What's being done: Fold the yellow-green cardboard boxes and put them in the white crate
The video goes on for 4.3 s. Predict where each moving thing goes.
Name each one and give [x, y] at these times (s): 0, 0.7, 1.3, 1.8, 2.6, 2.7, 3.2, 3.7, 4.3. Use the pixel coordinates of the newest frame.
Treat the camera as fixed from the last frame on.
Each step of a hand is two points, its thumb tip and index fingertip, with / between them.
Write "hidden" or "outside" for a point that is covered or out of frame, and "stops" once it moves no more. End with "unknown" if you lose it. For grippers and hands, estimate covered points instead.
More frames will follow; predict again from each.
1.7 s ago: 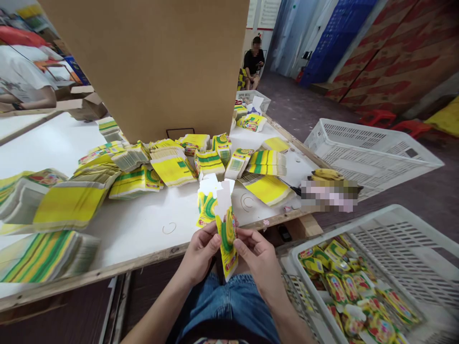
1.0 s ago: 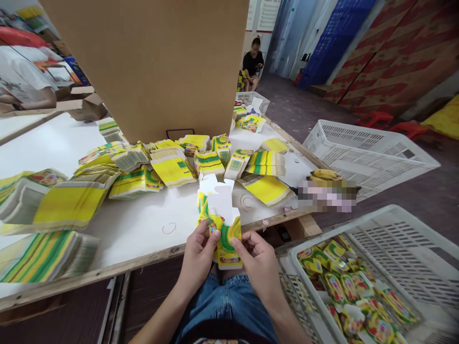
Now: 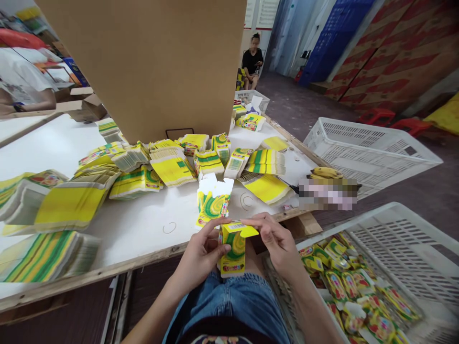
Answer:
yellow-green cardboard box: [233, 248] [244, 254] hidden hidden hidden hidden hidden hidden hidden
yellow-green cardboard box: [213, 203] [213, 203] [228, 218] [233, 245] [235, 236] [235, 236] [236, 257] [237, 250] [243, 251]
left hand: [232, 246]/[231, 221] [245, 251]/[242, 226] [209, 227]/[210, 221] [227, 249]/[239, 232] [231, 236]/[220, 213] [230, 238]/[219, 211] [234, 256]/[228, 219] [236, 247]/[237, 225] [244, 246]/[238, 225]
right hand: [251, 229]/[240, 225] [248, 231]/[241, 224] [248, 229]/[247, 224] [241, 236]/[241, 232] [241, 235]/[245, 224] [243, 236]/[247, 217] [248, 237]/[244, 249] [243, 241]/[240, 222] [249, 234]/[245, 221]

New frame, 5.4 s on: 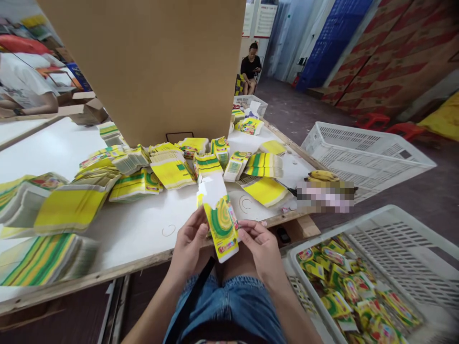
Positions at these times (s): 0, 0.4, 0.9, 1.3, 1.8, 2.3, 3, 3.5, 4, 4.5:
yellow-green cardboard box: [220, 221] [222, 230] [222, 226] [231, 247] [236, 249] [238, 254] hidden hidden hidden hidden
yellow-green cardboard box: hidden hidden hidden [211, 202] [211, 202] [211, 202] [213, 207] [225, 214] [227, 234] [230, 228]
left hand: [209, 225]/[210, 206] [215, 232]/[227, 221] [221, 231]/[208, 214] [227, 249]/[225, 232] [232, 249]/[231, 224] [236, 250]/[235, 225] [219, 234]/[221, 218] [214, 225]/[212, 207] [222, 232]/[230, 221] [225, 234]/[212, 207]
right hand: [238, 229]/[238, 224] [232, 238]/[231, 232] [233, 239]/[232, 237] [240, 239]/[236, 230] [253, 228]/[248, 220] [239, 240]/[238, 228] [286, 231]/[283, 225] [239, 218]/[240, 211] [234, 234]/[232, 226] [236, 236]/[242, 213]

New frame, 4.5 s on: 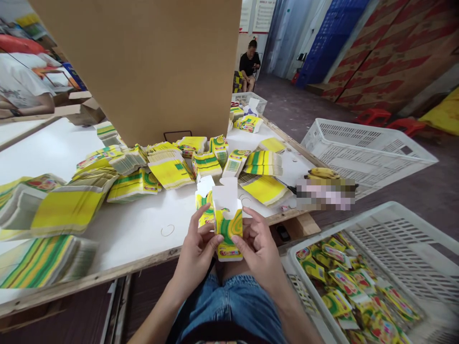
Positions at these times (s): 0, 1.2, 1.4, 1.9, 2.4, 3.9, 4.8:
yellow-green cardboard box: [228, 227] [234, 250] [233, 251] [234, 250] [245, 247] hidden hidden
yellow-green cardboard box: [205, 202] [205, 202] [205, 202] [205, 202] [205, 202] [222, 225] [234, 253]
left hand: [222, 234]/[209, 206] [233, 247]/[232, 221] [233, 248]/[229, 221] [235, 248]/[232, 219] [240, 246]/[237, 222] [222, 224]/[219, 214] [230, 250]/[226, 219]
right hand: [235, 235]/[241, 212] [241, 236]/[240, 220] [236, 237]/[237, 224] [237, 239]/[238, 223] [260, 233]/[257, 228] [230, 232]/[231, 236] [250, 229]/[248, 215]

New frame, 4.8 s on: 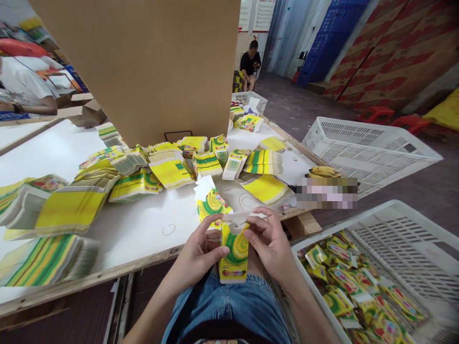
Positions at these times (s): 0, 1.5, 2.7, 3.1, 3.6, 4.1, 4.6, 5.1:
yellow-green cardboard box: [212, 203] [219, 209] [229, 234] [234, 254] [234, 245] [234, 250] [345, 256] hidden
yellow-green cardboard box: hidden hidden [206, 200] [206, 200] [206, 200] [206, 200] [215, 209] [219, 218]
left hand: [231, 249]/[226, 218] [218, 228]/[215, 211] [222, 235]/[217, 210] [229, 253]/[225, 228] [230, 244]/[229, 221] [234, 246]/[230, 222] [227, 233]/[225, 210] [215, 224]/[215, 209]
right hand: [250, 227]/[248, 214] [238, 208]/[240, 203] [238, 232]/[237, 210] [242, 229]/[241, 241] [243, 231]/[239, 219] [236, 232]/[234, 221] [264, 220]/[270, 210] [235, 222]/[234, 216]

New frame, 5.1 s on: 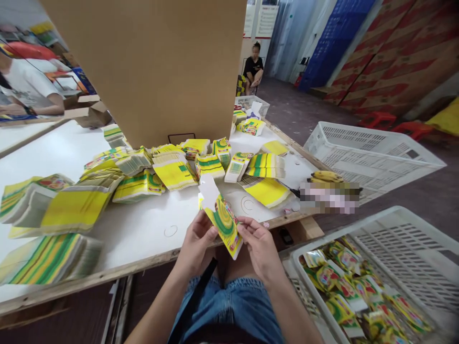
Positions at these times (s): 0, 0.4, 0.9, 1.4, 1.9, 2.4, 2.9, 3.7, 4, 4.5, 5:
yellow-green cardboard box: [223, 220] [223, 228] [232, 231] [243, 258] [242, 249] [244, 251] hidden hidden hidden hidden hidden
yellow-green cardboard box: hidden hidden [215, 205] [215, 205] [215, 205] [215, 205] [218, 210] [226, 229] [228, 224] [236, 251] [236, 248]
left hand: [218, 226]/[218, 211] [223, 227]/[227, 222] [225, 235]/[215, 209] [234, 255]/[230, 226] [237, 246]/[235, 221] [242, 248]/[237, 225] [231, 238]/[229, 214] [223, 225]/[228, 217] [227, 226]/[215, 207] [233, 251]/[228, 220] [237, 246]/[235, 220]
right hand: [238, 224]/[237, 219] [233, 234]/[231, 233] [239, 231]/[239, 210] [248, 229]/[248, 242] [247, 234]/[243, 222] [244, 233]/[243, 225] [245, 219]/[247, 212] [235, 233]/[232, 230] [236, 232]/[237, 230] [246, 230]/[243, 236] [243, 234]/[240, 221]

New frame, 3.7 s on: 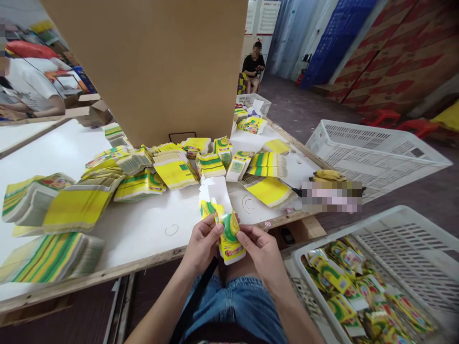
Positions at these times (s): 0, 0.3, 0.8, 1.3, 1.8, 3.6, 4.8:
yellow-green cardboard box: [228, 229] [230, 224] [238, 252] [238, 248] [238, 253] hidden hidden
yellow-green cardboard box: hidden hidden [213, 204] [213, 204] [213, 204] [226, 205] [238, 238]
left hand: [224, 225]/[229, 216] [228, 225]/[216, 206] [234, 251]/[230, 220] [238, 245]/[236, 220] [237, 247]/[235, 221] [222, 224]/[213, 203] [230, 234]/[223, 214]
right hand: [237, 232]/[234, 230] [237, 232]/[239, 230] [247, 230]/[244, 235] [244, 233]/[242, 220] [247, 229]/[243, 223] [241, 214]/[243, 206] [245, 237]/[245, 215]

